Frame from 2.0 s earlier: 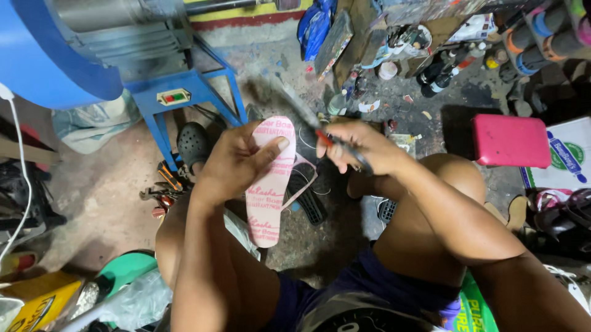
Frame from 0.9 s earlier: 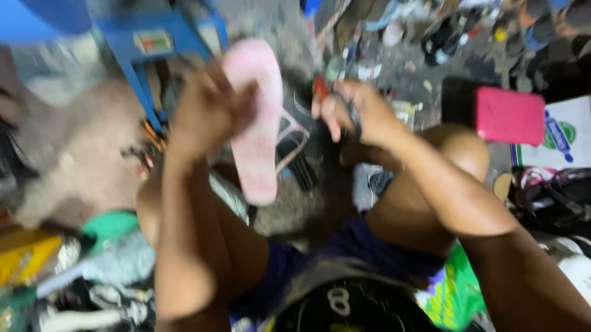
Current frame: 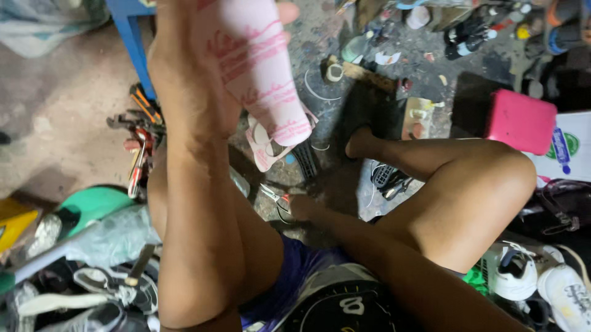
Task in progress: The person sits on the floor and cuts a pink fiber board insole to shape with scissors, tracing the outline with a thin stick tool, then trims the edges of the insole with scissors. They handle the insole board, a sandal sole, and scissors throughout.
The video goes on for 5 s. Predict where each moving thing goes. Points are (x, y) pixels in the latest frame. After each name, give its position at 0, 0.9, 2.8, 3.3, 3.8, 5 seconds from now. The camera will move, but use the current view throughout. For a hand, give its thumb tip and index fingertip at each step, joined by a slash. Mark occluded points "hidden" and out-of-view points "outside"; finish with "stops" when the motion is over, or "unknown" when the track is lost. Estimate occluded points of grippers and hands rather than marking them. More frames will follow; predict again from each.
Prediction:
pink fiber board insole: (251, 51) (256, 54) hidden (312, 92) (352, 86) (337, 71)
black rubber sandal sole: hidden hidden (398, 165) (394, 166) (478, 147) (355, 74)
left hand: outside (197, 42)/(255, 42) unknown
right hand: (287, 222)/(287, 214) (292, 179)/(310, 168) (381, 167)/(406, 168) (376, 169)/(382, 171) (469, 170)/(458, 168) (356, 126)/(352, 95)

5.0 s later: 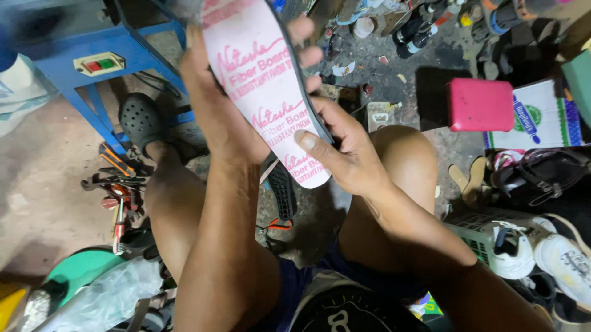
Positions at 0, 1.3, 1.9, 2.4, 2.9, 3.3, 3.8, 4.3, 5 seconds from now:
pink fiber board insole: (266, 88) (232, 58) (236, 50) (229, 50) (236, 51) (233, 54) (232, 61) (238, 62) (242, 76)
black rubber sandal sole: (284, 88) (235, 61) (240, 46) (234, 45) (239, 48) (236, 49) (235, 57) (240, 58) (244, 71)
left hand: (176, 28)/(264, 11) (125, 23)/outside (168, 5)/outside (149, 1)/outside (169, 13)/outside (169, 21)/outside (165, 24)/outside (178, 21)/outside (110, 29)/outside
right hand: (301, 138)/(292, 107) (279, 146)/(295, 84) (291, 138)/(302, 79) (304, 111)/(295, 79) (288, 134)/(301, 67) (292, 136)/(302, 69) (306, 124)/(305, 71) (313, 120)/(310, 74) (332, 104)/(311, 83)

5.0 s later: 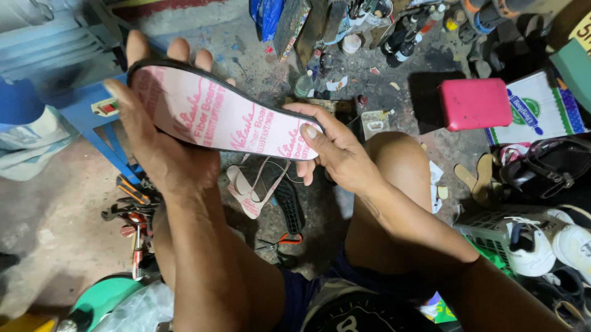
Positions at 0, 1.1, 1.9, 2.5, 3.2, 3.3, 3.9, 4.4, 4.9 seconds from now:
pink fiber board insole: (223, 114) (227, 111) (243, 84) (234, 80) (224, 88) (223, 87) (220, 87) (216, 88) (215, 91)
black rubber sandal sole: (224, 111) (228, 106) (245, 82) (236, 78) (225, 86) (224, 85) (220, 86) (216, 86) (215, 89)
left hand: (109, 95)/(145, 49) (157, 73)/(148, 33) (221, 80)/(210, 58) (242, 91)/(236, 78) (254, 100)/(245, 73) (253, 98)/(244, 73) (252, 97)/(239, 72) (259, 101)/(239, 77) (262, 105)/(244, 81)
right hand: (306, 128)/(288, 111) (295, 133)/(286, 114) (307, 118)/(298, 99) (306, 123)/(301, 102) (301, 123)/(289, 110) (302, 120)/(289, 111) (290, 148)/(296, 91) (300, 135)/(299, 85) (310, 126)/(293, 97)

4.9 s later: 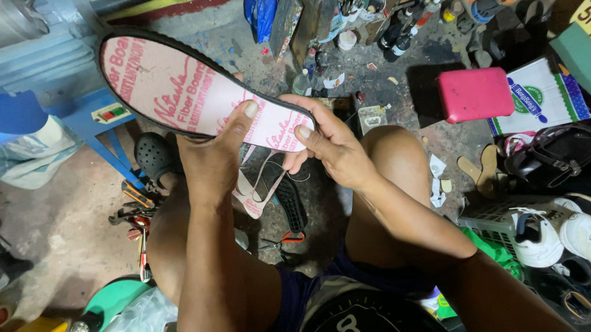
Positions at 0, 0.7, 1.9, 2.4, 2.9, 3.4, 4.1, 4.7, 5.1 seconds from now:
pink fiber board insole: (205, 99) (226, 81) (130, 149) (123, 115) (139, 119) (144, 103) (245, 101) (336, 106) (353, 103)
black rubber sandal sole: (205, 97) (226, 80) (131, 148) (123, 112) (139, 116) (144, 101) (242, 104) (336, 106) (353, 103)
thin yellowish stick tool: hidden hidden hidden hidden hidden hidden (326, 165) (392, 189) (403, 176)
pink fiber board scrap with cutouts: (258, 183) (258, 183) (255, 184) (244, 148) (243, 146) (258, 172) stops
left hand: (251, 110)/(234, 87) (259, 99)/(259, 94) (116, 143)/(85, 133) (173, 129)/(179, 126) (190, 133)/(192, 128) (174, 113)/(177, 110) (260, 106)/(264, 100) (356, 135)/(357, 128) (381, 135)/(379, 127)
right hand: (300, 129)/(283, 101) (300, 120)/(292, 97) (246, 175)/(252, 176) (213, 157)/(200, 165) (218, 151)/(199, 160) (254, 170)/(254, 176) (330, 170)/(312, 141) (380, 192)/(369, 168) (393, 178)/(380, 157)

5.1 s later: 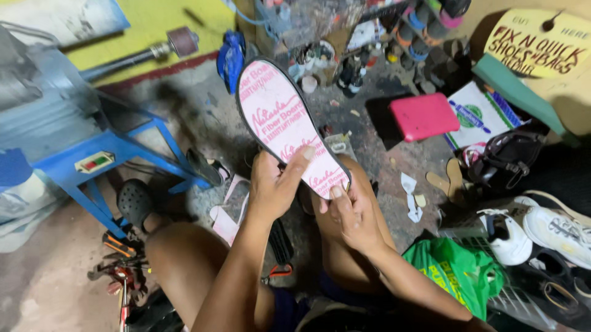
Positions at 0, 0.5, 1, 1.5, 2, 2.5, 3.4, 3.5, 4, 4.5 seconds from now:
pink fiber board insole: (289, 131) (283, 129) (313, 145) (317, 144) (312, 144) stops
black rubber sandal sole: (289, 131) (283, 129) (313, 145) (316, 144) (311, 144) stops
thin yellowish stick tool: (344, 186) (361, 190) (377, 193) (380, 171) (364, 158) (363, 153) stops
left hand: (310, 152)/(310, 147) (307, 157)/(308, 155) (327, 178)/(327, 172) (329, 177)/(329, 168) (326, 176)/(325, 165) stops
right hand: (334, 188)/(324, 174) (348, 182)/(340, 186) (402, 174)/(377, 190) (375, 175)/(370, 170) (348, 160)/(348, 156) (346, 155)/(346, 151) (345, 153)/(344, 150) (343, 155)/(342, 152) stops

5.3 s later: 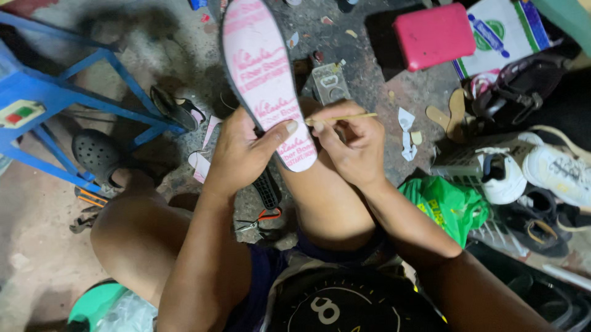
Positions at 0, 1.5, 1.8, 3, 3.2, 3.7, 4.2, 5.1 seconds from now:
thin yellowish stick tool: (342, 117) (335, 103) (330, 80) (337, 109) (342, 118) (349, 140) stops
left hand: (289, 125)/(283, 110) (291, 128)/(285, 113) (291, 127)/(285, 113) (290, 129)/(288, 117) (291, 130)/(291, 120) (292, 130)/(292, 122) (292, 129)/(291, 121) (285, 124)/(286, 118)
right hand: (320, 126)/(315, 119) (314, 109)/(307, 102) (308, 87)/(304, 80) (319, 119)/(313, 117) (324, 130)/(317, 125) (330, 150)/(325, 145) stops

